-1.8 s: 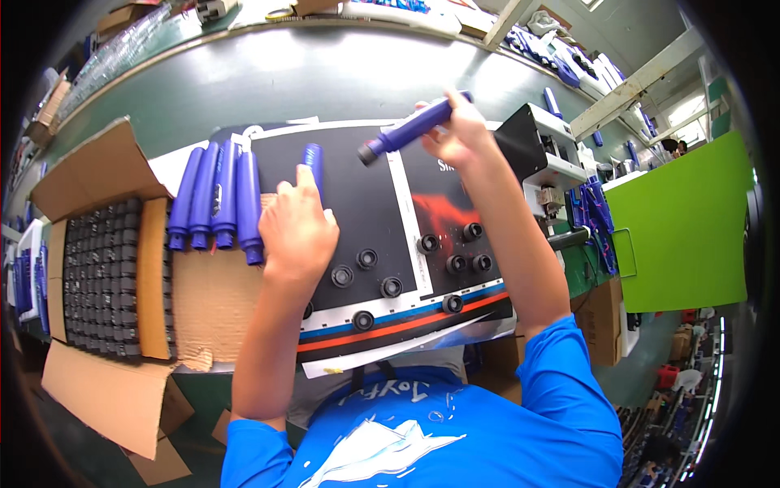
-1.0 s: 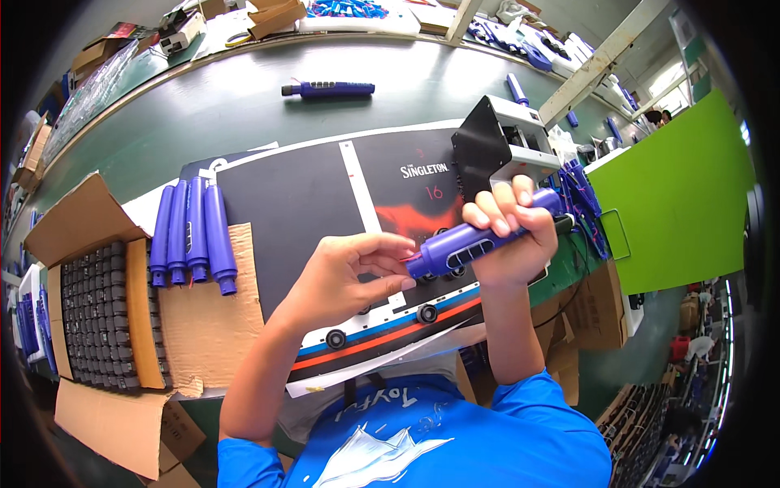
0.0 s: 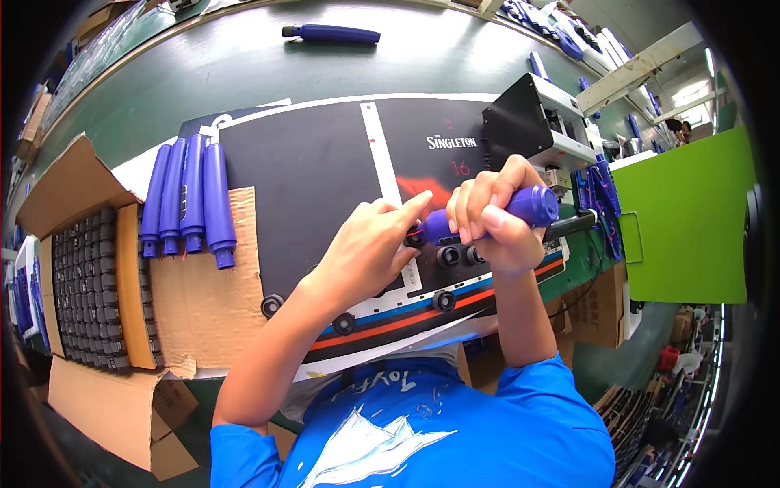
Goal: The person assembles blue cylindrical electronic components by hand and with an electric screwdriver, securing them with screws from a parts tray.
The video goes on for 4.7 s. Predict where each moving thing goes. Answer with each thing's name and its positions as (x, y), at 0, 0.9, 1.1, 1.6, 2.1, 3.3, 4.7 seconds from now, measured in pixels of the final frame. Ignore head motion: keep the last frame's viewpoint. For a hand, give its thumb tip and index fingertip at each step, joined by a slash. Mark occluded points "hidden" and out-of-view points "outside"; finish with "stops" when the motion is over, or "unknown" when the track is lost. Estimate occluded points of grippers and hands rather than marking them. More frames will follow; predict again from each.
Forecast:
blue cylindrical handle: (487, 216) (477, 230) (454, 199) (523, 222) (456, 156) (441, 19) (441, 19)
blue cylindrical handle: (218, 204) (218, 204) (218, 204) (218, 204) (213, 193) (551, 262) (484, 227)
black ring cap: (416, 235) (412, 236) (411, 236) (435, 230) (405, 216) (428, 2) (428, 2)
black ring cap: (448, 255) (448, 255) (448, 255) (448, 255) (448, 255) (450, 257) (413, 248)
left hand: (409, 252)/(425, 195) (412, 253)/(421, 208) (408, 255)/(412, 216) (388, 233)/(400, 191) (230, 183)/(193, 170) (430, 275)/(448, 252) (406, 270)/(427, 205)
right hand: (489, 215)/(501, 203) (461, 228)/(467, 220) (436, 196)/(442, 194) (525, 223)/(536, 213) (470, 109)/(469, 127) (601, 253)/(593, 250) (489, 226)/(503, 207)

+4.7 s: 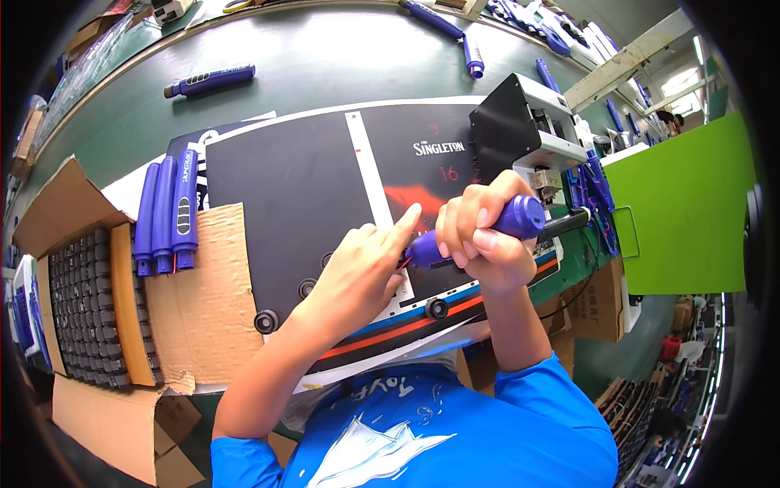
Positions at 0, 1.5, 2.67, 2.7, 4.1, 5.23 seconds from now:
blue cylindrical handle: (473, 234) (489, 258) (317, 67) stops
blue cylindrical handle: (185, 207) (185, 207) (305, 139) (334, 147) (456, 221) (425, 230)
black ring cap: (403, 257) (401, 256) (284, 44) stops
black ring cap: (328, 261) (328, 261) (328, 261) (328, 261) (386, 255) (380, 250)
left hand: (399, 279)/(416, 213) (413, 267)/(426, 184) (301, 171)/(283, 130) (325, 186)/(307, 140) (385, 268)/(399, 237) (380, 254)/(396, 220)
right hand: (477, 234)/(491, 214) (520, 287)/(516, 266) (347, 138)/(369, 100) (355, 145)/(370, 110) (496, 205)/(487, 178) (402, 218)/(416, 204)

